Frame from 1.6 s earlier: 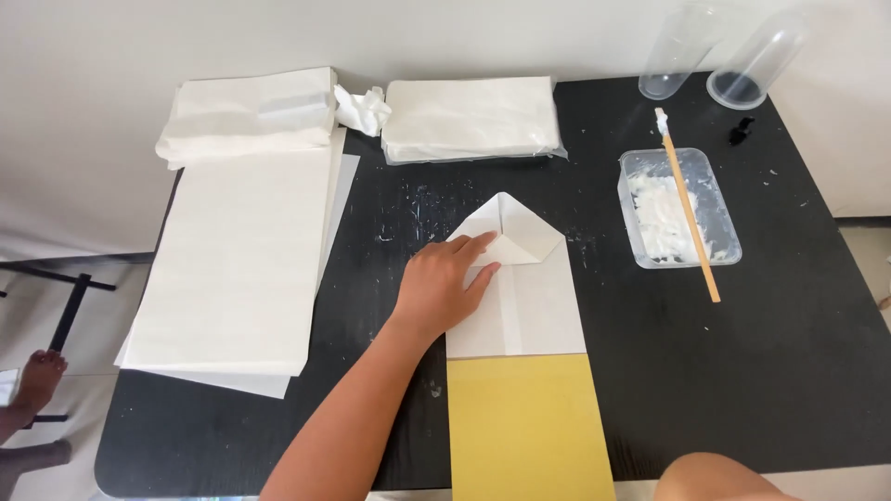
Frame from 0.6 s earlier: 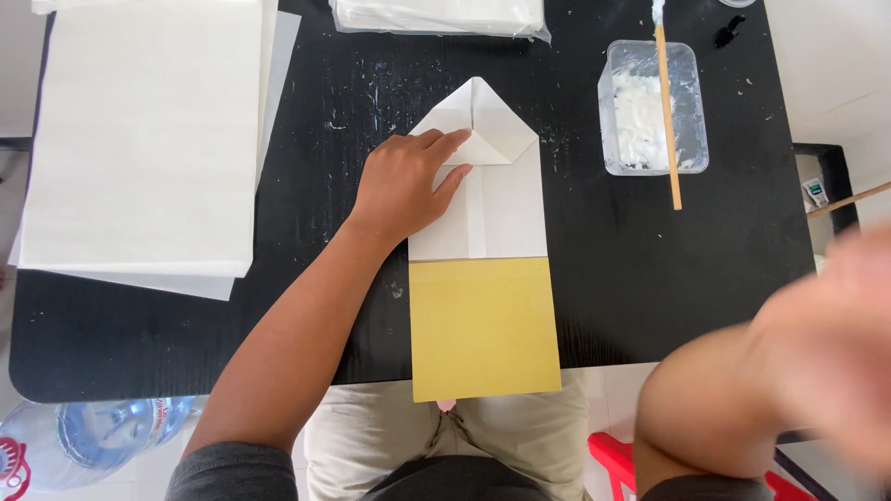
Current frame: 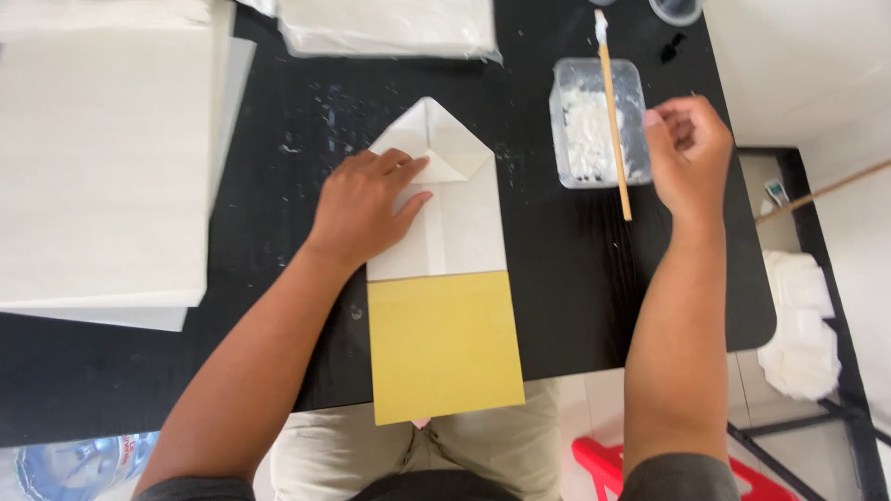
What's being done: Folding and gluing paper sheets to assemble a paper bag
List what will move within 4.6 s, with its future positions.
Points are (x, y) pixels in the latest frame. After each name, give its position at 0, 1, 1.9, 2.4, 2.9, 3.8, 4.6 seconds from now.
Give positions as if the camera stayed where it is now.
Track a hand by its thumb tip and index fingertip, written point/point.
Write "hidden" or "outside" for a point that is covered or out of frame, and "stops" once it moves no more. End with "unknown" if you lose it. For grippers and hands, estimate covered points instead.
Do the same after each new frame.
white paper bag with yellow card insert: (437, 263) (437, 263) (437, 263) (437, 263) (438, 260) (461, 300) (461, 298)
wooden glue brush: (613, 117) (738, 133) (785, 116) (730, 114) (768, 119) (617, 88) (548, 126)
left hand: (428, 194)/(424, 161) (432, 196)/(426, 159) (431, 197)/(428, 161) (431, 195)/(426, 160) (410, 170)/(394, 120) (459, 217)/(457, 175) (489, 239)/(466, 174)
right hand: (653, 114)/(652, 118) (717, 112)/(716, 107) (740, 108)/(750, 103) (705, 107)/(716, 95) (779, 116)/(776, 96) (588, 81)/(606, 57) (467, 140)/(488, 129)

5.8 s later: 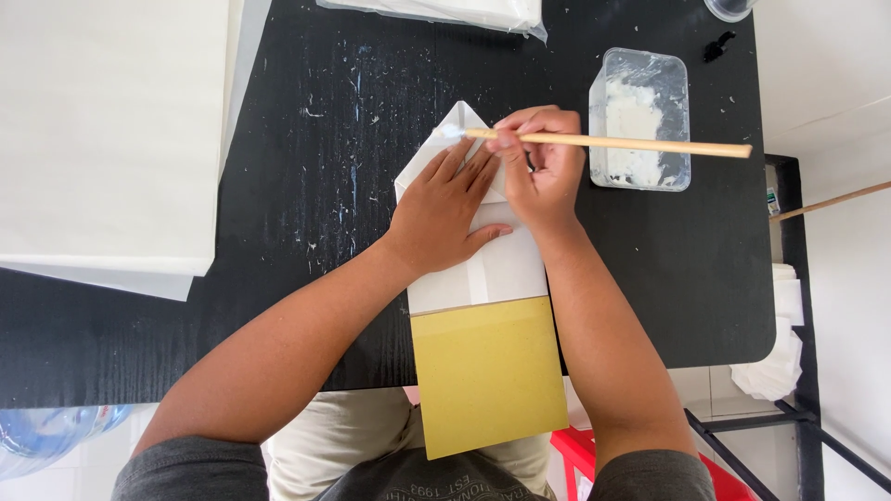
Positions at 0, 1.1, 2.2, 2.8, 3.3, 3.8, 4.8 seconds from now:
wooden glue brush: (596, 141) (602, 137) (602, 148) (589, 129) (584, 136) (579, 145) (640, 138)
left hand: (516, 231)/(496, 159) (514, 232)/(497, 158) (514, 230)/(499, 154) (513, 230)/(500, 155) (512, 231)/(497, 158) (513, 230)/(499, 160) (490, 189)/(490, 158)
right hand: (504, 130)/(523, 131) (517, 122)/(533, 125) (517, 124)/(535, 118) (509, 119)/(523, 116) (502, 130)/(517, 122) (496, 136)/(509, 129) (567, 113)/(588, 107)

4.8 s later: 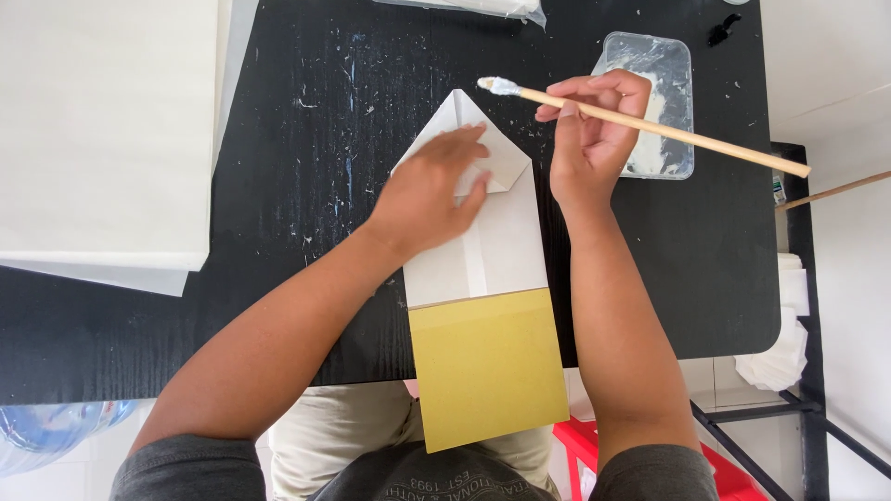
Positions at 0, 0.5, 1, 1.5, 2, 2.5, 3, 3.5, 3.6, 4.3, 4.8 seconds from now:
wooden glue brush: (640, 124) (742, 110) (768, 77) (787, 72) (836, 102) (723, 90) (671, 111) (654, 114) (646, 114) (667, 111) (665, 108)
left hand: (488, 180)/(488, 148) (464, 151)/(439, 82) (459, 152)/(442, 87) (461, 153)/(442, 92) (461, 154)/(441, 93) (465, 152)/(448, 70) (464, 134)/(452, 66) (462, 130)/(452, 66) (463, 132)/(453, 67) stops
right hand: (565, 99)/(587, 93) (664, 78)/(685, 71) (728, 68)/(738, 61) (725, 70)/(734, 63) (784, 79)/(787, 72) (630, 82)/(670, 64) (555, 97)/(588, 77) (536, 98)/(564, 80) (533, 100)/(559, 81) (545, 96)/(575, 80) (546, 95)/(574, 81)

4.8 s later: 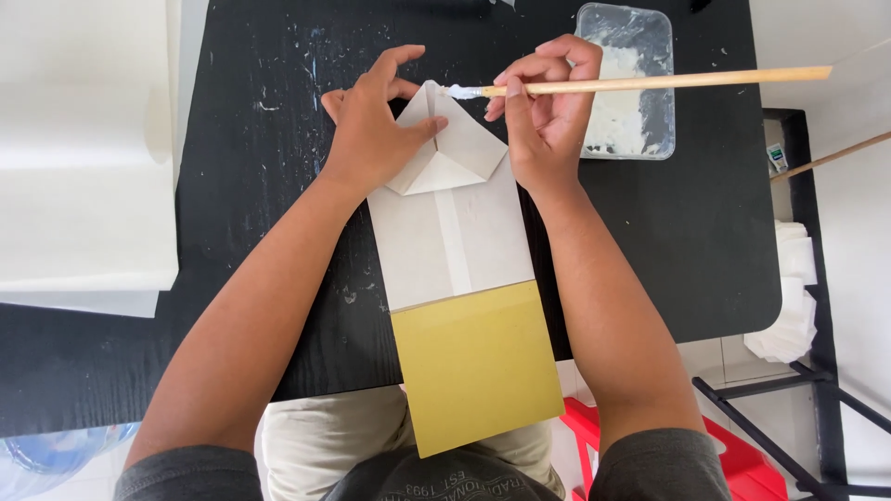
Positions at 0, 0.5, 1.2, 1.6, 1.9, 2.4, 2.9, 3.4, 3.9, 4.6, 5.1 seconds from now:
wooden glue brush: (638, 84) (633, 87) (628, 78) (626, 64) (622, 79) (630, 82) (631, 82) (619, 67) (630, 94) (608, 66) (716, 105)
right hand: (511, 78)/(539, 61) (509, 83)/(533, 61) (504, 91)/(522, 68) (508, 94)/(521, 65) (510, 92)/(522, 64) (501, 80)/(523, 63) (505, 84)/(522, 65) (504, 87)/(514, 65) (500, 90)/(519, 72) (504, 98)/(506, 74) (677, 53)/(679, 20)

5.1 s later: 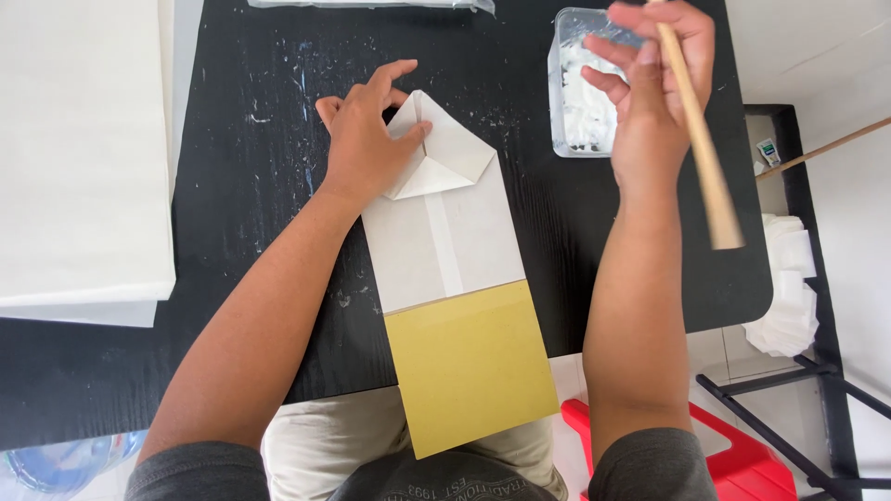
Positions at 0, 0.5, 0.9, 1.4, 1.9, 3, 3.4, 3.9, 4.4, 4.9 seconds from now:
white paper bag with yellow card insert: (451, 280) (451, 280) (449, 280) (451, 279) (451, 278) (448, 272) (447, 277) (448, 279) (449, 278) (439, 266)
wooden glue brush: (686, 97) (683, 67) (639, 64) (625, 42) (632, 40) (632, 77) stops
left hand: (424, 126)/(415, 66) (425, 126)/(415, 67) (427, 125)/(414, 66) (425, 127)/(413, 67) (419, 124)/(409, 66) (403, 126)/(406, 64) (424, 175)/(411, 103) (430, 209)/(414, 140) (431, 201)/(425, 153) (424, 180)/(416, 151)
right hand: (646, 49)/(645, 18) (697, 72)/outside (640, 54)/outside (563, 90)/(586, 46) (581, 97)/(592, 54) (445, 127)/(442, 91) (450, 128)/(444, 110) (439, 197)/(444, 137) (439, 193)/(440, 154) (438, 173)/(438, 149)

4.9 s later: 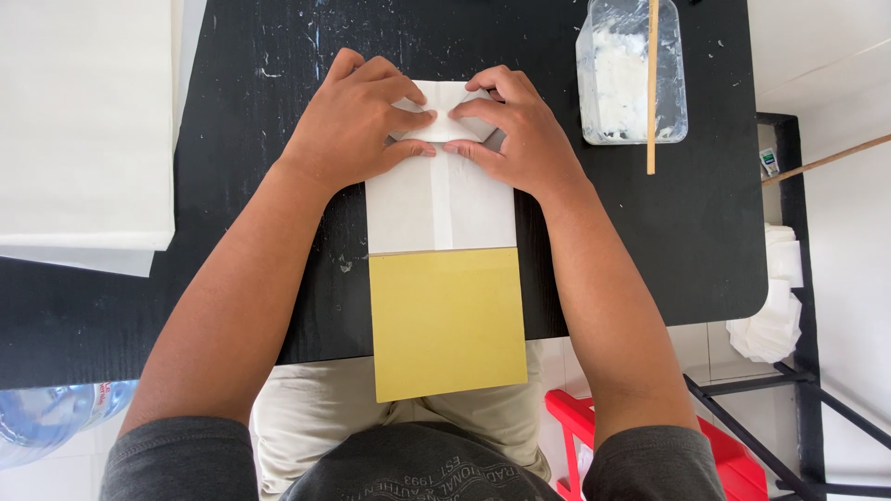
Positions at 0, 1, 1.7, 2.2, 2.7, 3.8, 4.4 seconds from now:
left hand: (434, 151)/(428, 121) (401, 110)/(412, 100) (420, 148)/(425, 113) (414, 136)/(415, 96) (416, 140)/(428, 92) (416, 142)/(421, 98) (425, 141)/(424, 103)
right hand: (449, 144)/(451, 119) (449, 140)/(472, 113) (461, 134)/(442, 111) (457, 133)/(452, 95) (451, 139)/(451, 89) (471, 129)/(443, 96) (483, 127)/(453, 102)

